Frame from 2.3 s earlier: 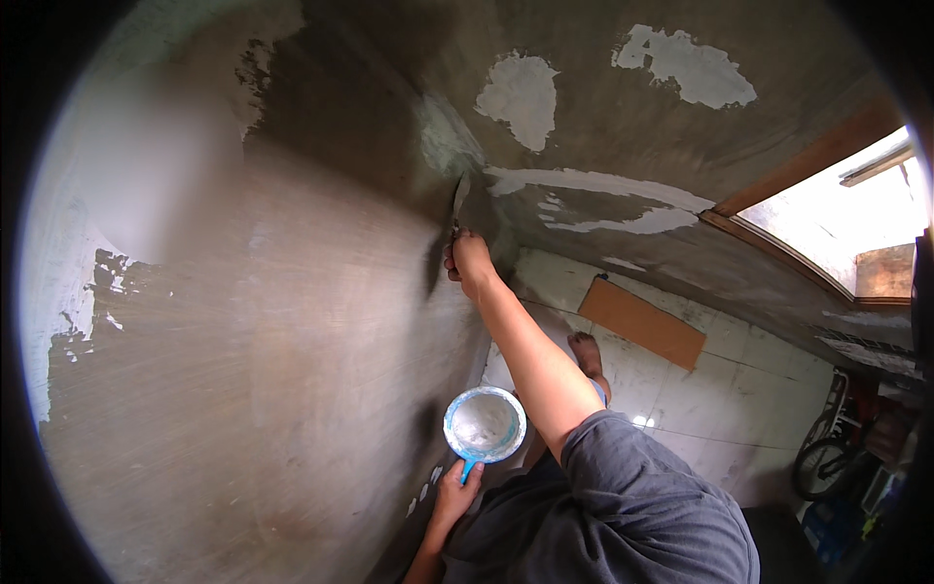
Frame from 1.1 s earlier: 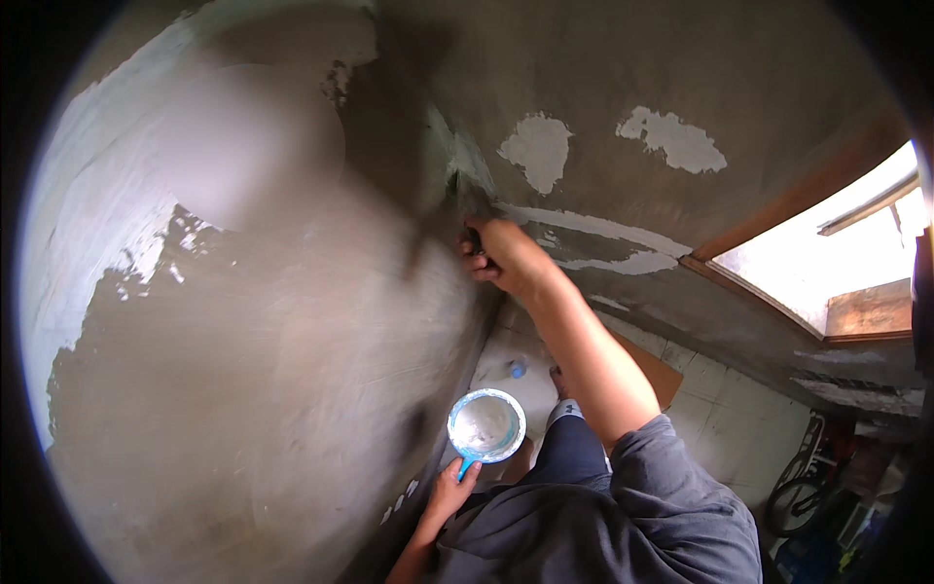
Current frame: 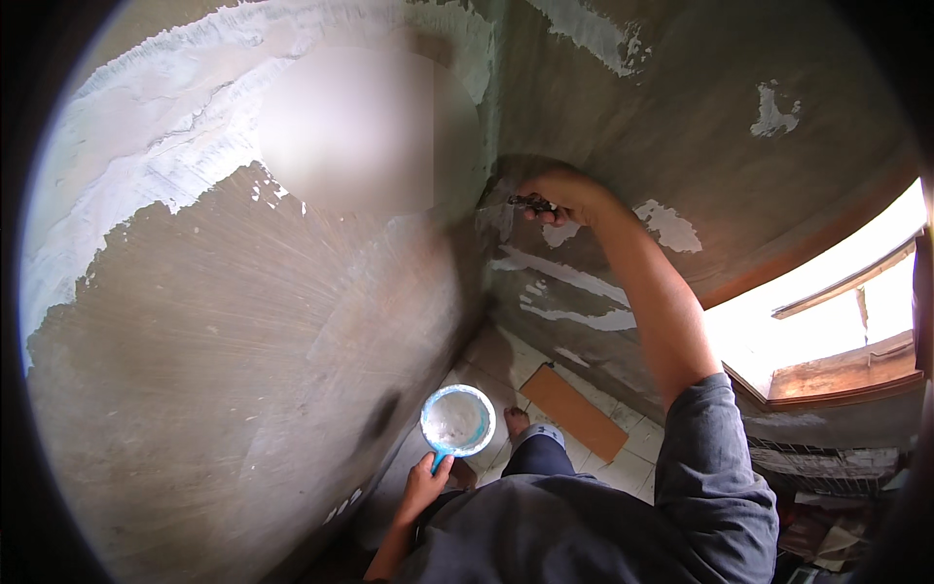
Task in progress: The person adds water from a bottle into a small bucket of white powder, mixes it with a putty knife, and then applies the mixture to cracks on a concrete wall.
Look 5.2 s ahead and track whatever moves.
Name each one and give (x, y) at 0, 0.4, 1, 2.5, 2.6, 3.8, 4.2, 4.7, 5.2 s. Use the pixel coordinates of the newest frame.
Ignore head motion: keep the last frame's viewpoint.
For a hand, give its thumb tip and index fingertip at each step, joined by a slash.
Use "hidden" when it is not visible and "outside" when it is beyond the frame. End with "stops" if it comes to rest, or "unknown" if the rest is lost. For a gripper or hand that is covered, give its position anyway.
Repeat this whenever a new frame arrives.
small blue bucket with handle: (458, 420) (453, 419) (459, 415) (460, 433) (459, 432) (466, 417) (518, 430) (646, 503) (698, 526)
putty knife: (514, 201) (509, 254) (524, 273) (487, 250) (488, 247) (491, 193) (616, 445) (684, 567) (722, 560)
left hand: (449, 458)/(440, 468) (447, 457)/(439, 468) (446, 456)/(436, 467) (442, 468)/(432, 473) (442, 465)/(431, 471) (454, 443)/(439, 453) (488, 462)/(468, 468) (611, 529)/(593, 533) (671, 548)/(661, 544)
right hand: (521, 190)/(520, 202) (515, 244)/(518, 259) (558, 299)/(558, 312) (489, 250)/(484, 250) (492, 246)/(486, 246) (476, 208)/(468, 216) (612, 484)/(611, 465) outside/(683, 581) (721, 571)/(726, 565)

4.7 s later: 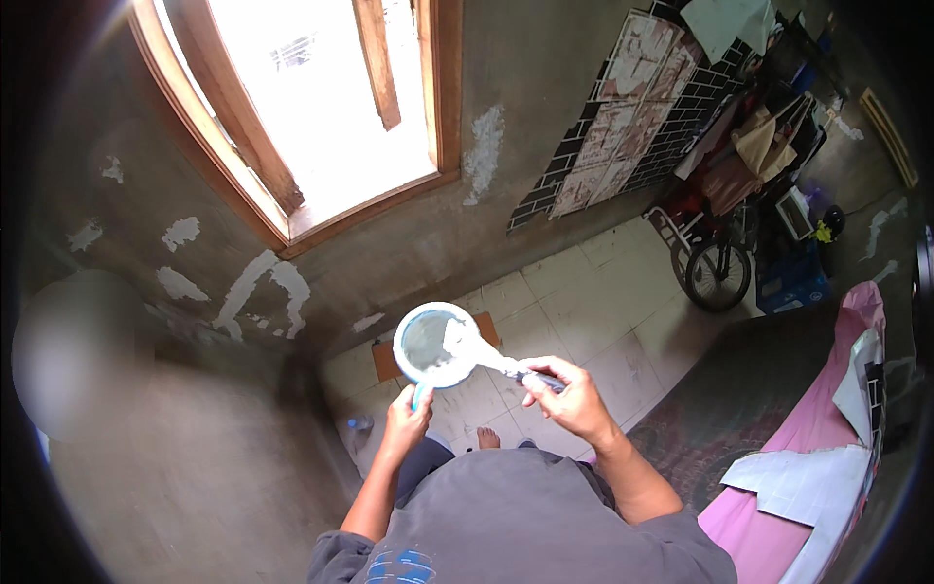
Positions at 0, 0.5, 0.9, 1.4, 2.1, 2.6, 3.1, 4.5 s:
small blue bucket with handle: (435, 345) (523, 305) (550, 271) (541, 253) (524, 258) (501, 280) (479, 305) (480, 308)
putty knife: (493, 359) (566, 305) (575, 259) (554, 247) (540, 244) (544, 232) (530, 217) (511, 188)
left hand: (429, 391)/(425, 407) (513, 349)/(503, 354) (542, 313)/(536, 313) (541, 293)/(532, 299) (530, 291)/(523, 302) (510, 311)/(506, 328) (490, 339)/(492, 353) (496, 342)/(494, 358)
right hand: (527, 383)/(522, 368) (581, 314)/(583, 303) (579, 260)/(578, 252) (565, 248)/(560, 243) (566, 221)/(559, 230) (583, 226)/(570, 229) (548, 219)/(546, 224) (512, 173)/(518, 173)

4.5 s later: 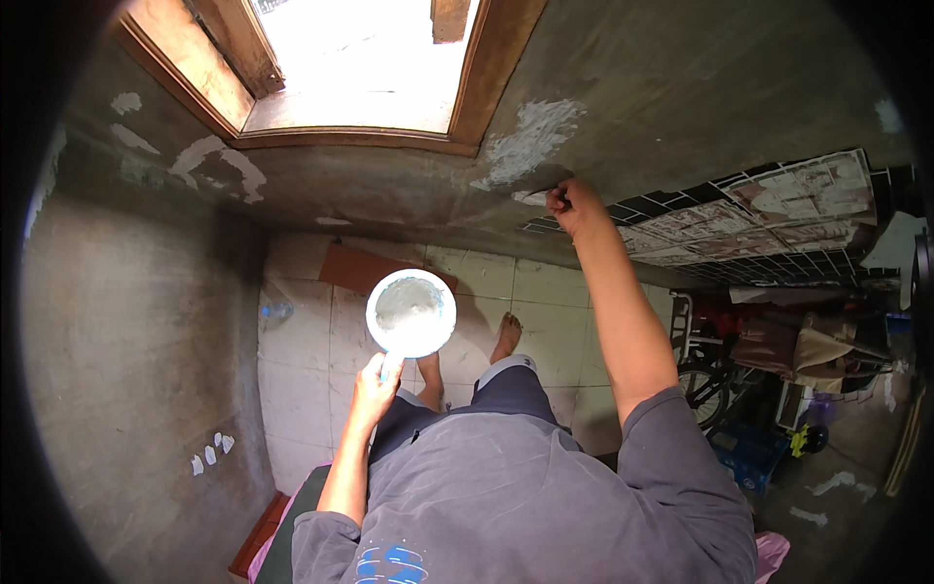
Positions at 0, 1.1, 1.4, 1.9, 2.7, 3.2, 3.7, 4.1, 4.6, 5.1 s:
putty knife: (543, 199) (531, 220) (535, 197) (540, 202) (545, 202) (541, 193) (526, 191) (517, 194) (536, 211) (589, 252)
right hand: (557, 183)/(565, 188) (549, 218)/(549, 219) (554, 183)/(553, 185) (557, 197)/(556, 200) (575, 207)/(576, 211) (568, 185)/(566, 187) (548, 179)/(545, 180) (537, 190)/(533, 193) (547, 209)/(541, 213) (605, 257)/(600, 262)

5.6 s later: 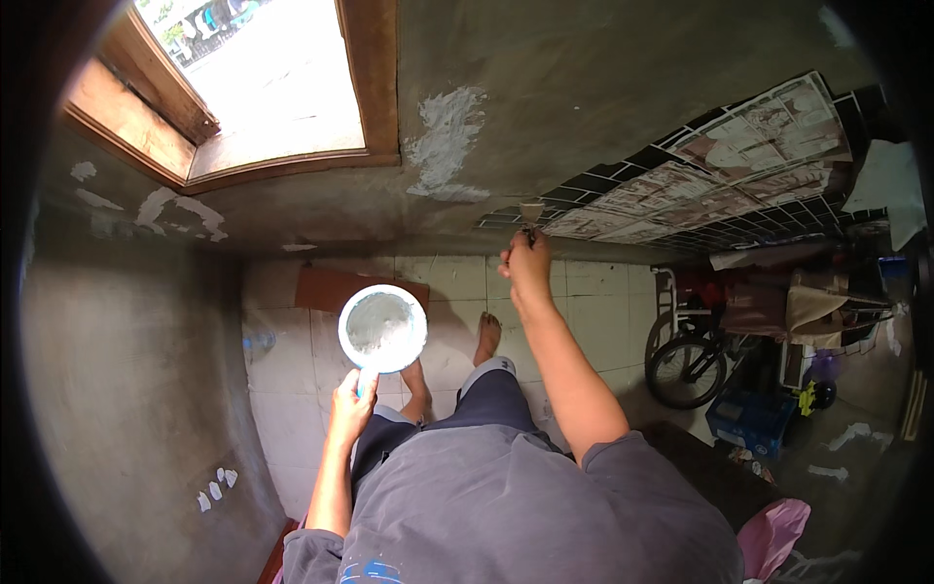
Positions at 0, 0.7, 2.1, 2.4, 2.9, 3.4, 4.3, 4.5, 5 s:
small blue bucket with handle: (382, 328) (355, 347) (302, 321) (304, 319) (302, 327) stops
putty knife: (531, 223) (485, 187) (477, 200) (486, 222) (482, 199) (488, 205) (492, 205) (463, 197) (453, 205)
left hand: (374, 376)/(367, 393) (350, 393)/(347, 407) (277, 347)/(272, 357) (277, 344)/(272, 351) (277, 350)/(269, 358) stops
right hand: (516, 232)/(514, 232) (439, 180)/(477, 185) (435, 211)/(461, 209) (468, 240)/(457, 231) (468, 211)/(447, 207) (463, 218)/(445, 215) (463, 217)/(450, 215) (442, 209)/(427, 209) (434, 219)/(420, 219)

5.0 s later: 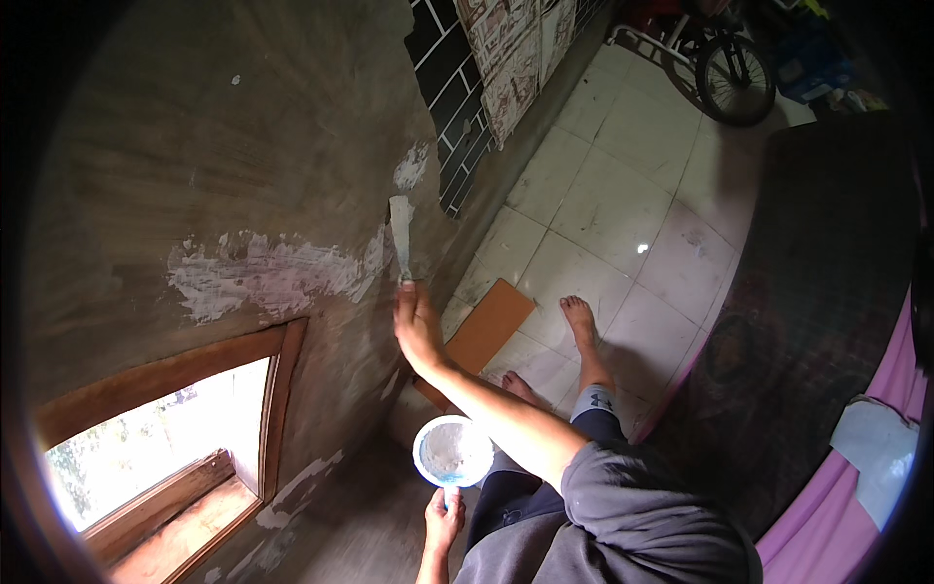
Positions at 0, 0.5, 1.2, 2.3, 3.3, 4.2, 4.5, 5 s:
putty knife: (401, 247) (439, 201) (423, 210) (422, 192) (409, 234) (396, 273) (340, 362) (347, 353)
right hand: (405, 281)/(399, 292) (433, 242)/(450, 209) (413, 252)/(433, 219) (424, 248)/(435, 214) (412, 278)/(422, 246) (374, 320)/(388, 293) (326, 408)/(336, 380) (337, 383)/(345, 366)

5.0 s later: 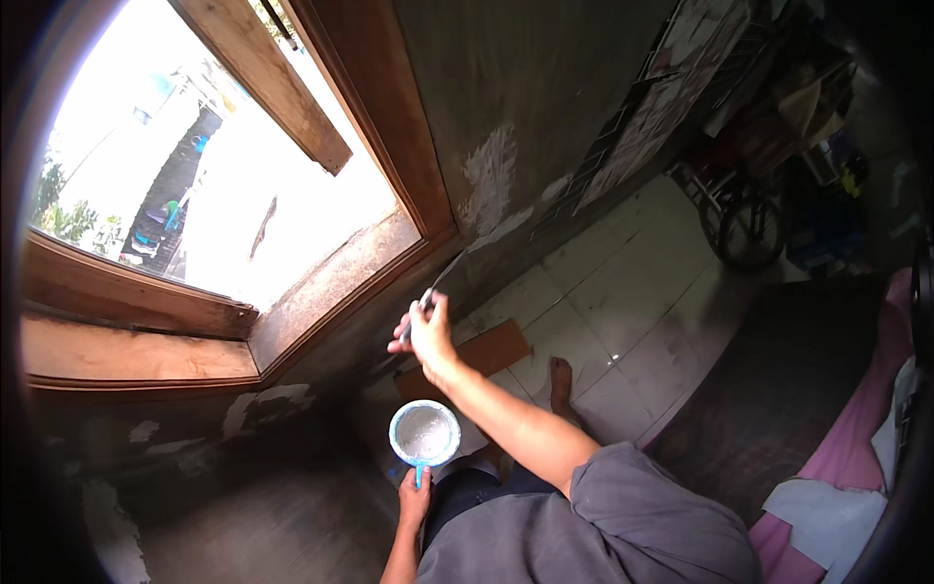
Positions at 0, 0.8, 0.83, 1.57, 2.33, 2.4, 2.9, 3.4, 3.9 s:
small blue bucket with handle: (425, 434) (441, 417) (442, 414) (491, 411) (516, 424) (522, 426) (542, 431) (559, 426) (546, 387)
putty knife: (435, 286) (515, 270) (522, 268) (525, 249) (601, 295) (604, 299) (599, 289) (569, 303) (561, 300)
left hand: (427, 467)/(429, 479) (451, 451)/(455, 465) (453, 449)/(458, 464) (514, 449)/(521, 463) (541, 453)/(548, 463) (545, 455)/(552, 465) (572, 459)/(579, 468) (590, 448)/(599, 457) (568, 408)/(573, 414)
right hand: (416, 304)/(422, 298) (525, 271)/(516, 277) (532, 269)/(524, 275) (523, 243)/(519, 248) (629, 315)/(627, 312) (635, 318)/(632, 314) (622, 299)/(619, 289) (591, 305)/(590, 296) (578, 301)/(576, 294)

